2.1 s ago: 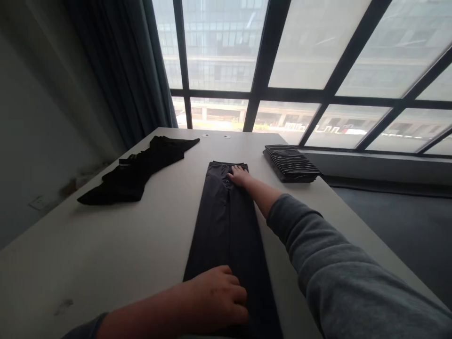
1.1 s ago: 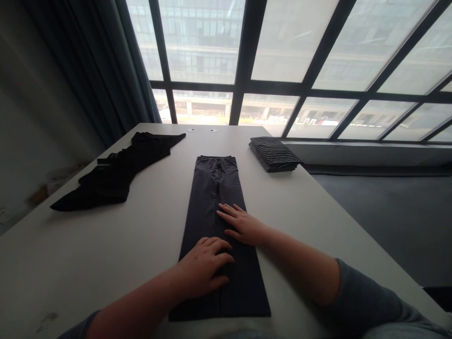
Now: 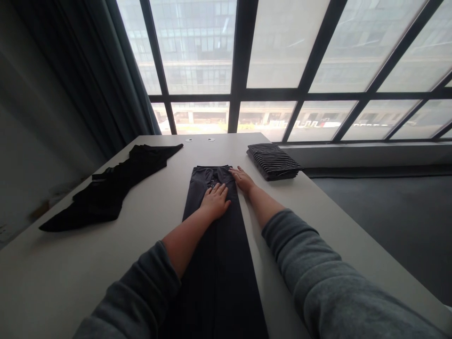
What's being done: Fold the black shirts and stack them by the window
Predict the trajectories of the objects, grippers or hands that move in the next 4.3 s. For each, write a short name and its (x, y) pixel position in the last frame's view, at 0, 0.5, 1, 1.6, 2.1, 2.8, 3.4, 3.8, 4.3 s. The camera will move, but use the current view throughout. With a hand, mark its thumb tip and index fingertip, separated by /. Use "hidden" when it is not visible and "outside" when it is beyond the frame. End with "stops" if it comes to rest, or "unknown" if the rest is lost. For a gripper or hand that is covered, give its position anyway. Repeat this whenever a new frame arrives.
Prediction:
dark gray button-collar shirt: (216, 234) (216, 234) (216, 234) (216, 234) (216, 234) (212, 232) (219, 250) (218, 235) (217, 228)
left hand: (230, 200)/(229, 190) (228, 202)/(224, 191) (228, 201)/(224, 190) (228, 202)/(224, 190) (181, 314)/(202, 280) (156, 323)/(178, 303) outside (178, 291)/(179, 284) (184, 252)/(184, 246)
right hand: (233, 172)/(228, 171) (231, 173)/(230, 167) (223, 173)/(221, 165) (225, 168)/(227, 158) (240, 286)/(221, 263) (270, 317)/(244, 302) outside (259, 263)/(258, 262) (254, 247)/(250, 237)

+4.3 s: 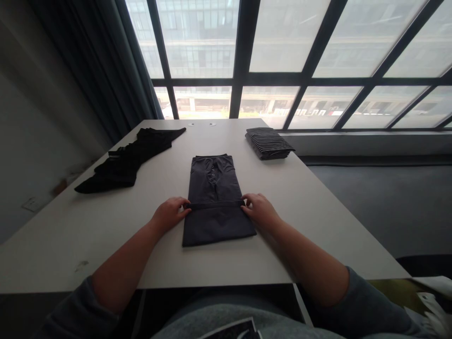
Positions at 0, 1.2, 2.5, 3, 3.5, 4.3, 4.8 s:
dark gray button-collar shirt: (216, 198) (215, 197) (218, 211) (218, 211) (219, 214) (219, 218) (218, 218)
left hand: (189, 208)/(189, 205) (204, 238)/(212, 215) (203, 156)/(195, 148) (199, 163)/(200, 158) (199, 186)/(207, 185) (209, 177)/(210, 172) (207, 179)/(208, 172)
right hand: (244, 207)/(242, 200) (232, 232)/(234, 209) (227, 154)/(227, 150) (235, 161)/(234, 151) (240, 183)/(235, 183) (223, 176)/(220, 170) (218, 182)/(224, 171)

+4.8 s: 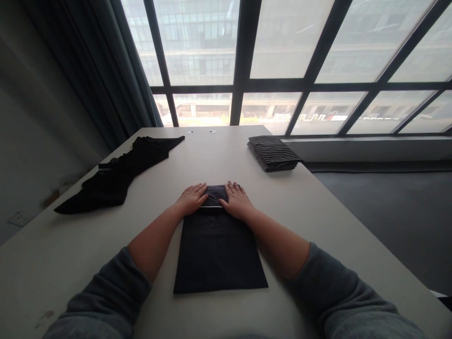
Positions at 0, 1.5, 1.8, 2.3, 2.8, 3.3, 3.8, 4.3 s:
dark gray button-collar shirt: (218, 238) (220, 248) (222, 239) (219, 220) (219, 223) (219, 220) (221, 218) (228, 222)
left hand: (206, 195)/(208, 186) (181, 292)/(192, 290) (181, 244)/(186, 237) (194, 202)/(193, 203) (215, 211)/(218, 202) (209, 213)/(208, 200) (202, 212)/(204, 199) (223, 223)/(225, 205)
right hand: (219, 199)/(225, 185) (264, 286)/(255, 280) (260, 235)/(255, 228) (240, 201)/(240, 199) (227, 209)/(223, 197) (226, 212)/(234, 197) (237, 207)/(243, 194) (238, 206)/(234, 192)

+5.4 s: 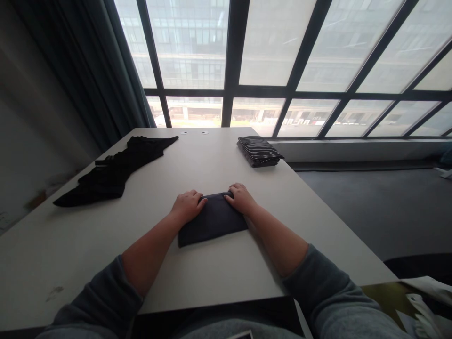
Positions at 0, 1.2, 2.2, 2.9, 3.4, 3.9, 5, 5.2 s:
dark gray button-collar shirt: (212, 218) (209, 209) hidden (259, 147) stops
black shirt with striped sleeves: (121, 165) (121, 165) (121, 165) (121, 165) (120, 165) (125, 146) (194, 191) (194, 190)
left hand: (205, 199)/(203, 197) (190, 194)/(190, 200) (186, 192)/(187, 197) (144, 180)/(142, 176) (99, 183)/(91, 182) (133, 109)/(134, 116) (204, 230)/(203, 217) (192, 226)/(195, 220)
right hand: (225, 196)/(228, 194) (225, 190)/(215, 188) unknown

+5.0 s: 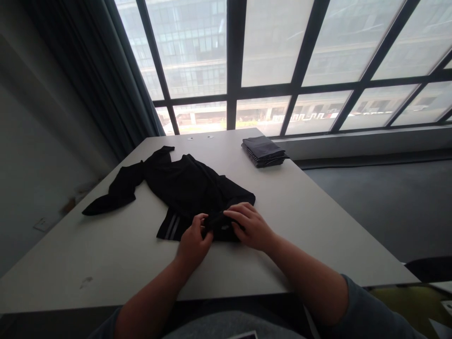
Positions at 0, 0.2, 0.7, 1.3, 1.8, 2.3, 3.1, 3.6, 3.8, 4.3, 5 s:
black shirt with striped sleeves: (198, 193) (199, 192) (199, 194) (198, 191) (196, 193) (196, 192) (197, 192) (195, 190) (197, 189) (196, 193) (195, 204)
left hand: (209, 229)/(208, 217) (197, 225)/(200, 220) (205, 224)/(206, 228) (202, 234)/(204, 236) (202, 235)/(197, 221) (198, 220)/(193, 223) (215, 232)/(215, 238) (207, 216)/(211, 221) (205, 214)/(207, 223) (202, 226)/(205, 223) (185, 257)/(186, 254)
right hand: (234, 223)/(223, 212) (240, 219)/(234, 214) (232, 214)/(232, 217) (241, 211)/(239, 210) (234, 222)/(228, 201) (240, 215)/(235, 202) (239, 219)/(232, 216) (247, 216)/(248, 219) (251, 217)/(252, 220) (245, 224)/(251, 224) (247, 247)/(245, 241)

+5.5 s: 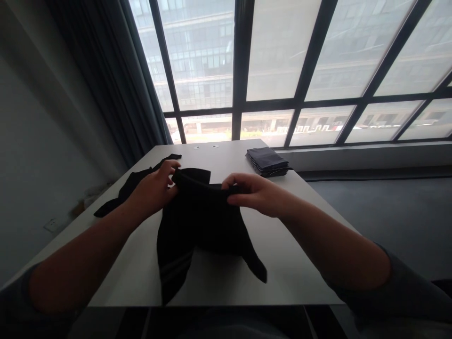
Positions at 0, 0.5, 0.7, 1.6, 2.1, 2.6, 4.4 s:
black shirt with striped sleeves: (203, 221) (199, 214) (200, 237) (193, 180) (191, 186) (189, 204) (230, 220)
left hand: (180, 188)/(179, 173) (192, 216)/(198, 215) (183, 227)/(190, 224) (147, 124)/(150, 122) (127, 72)/(128, 76) (132, 89)/(134, 89) (213, 204)/(216, 174)
right hand: (226, 202)/(222, 194) (205, 249)/(175, 238) (207, 234)/(192, 208) (226, 106)/(231, 104) (239, 112)/(240, 112) (246, 129)/(223, 103) (235, 109)/(229, 121)

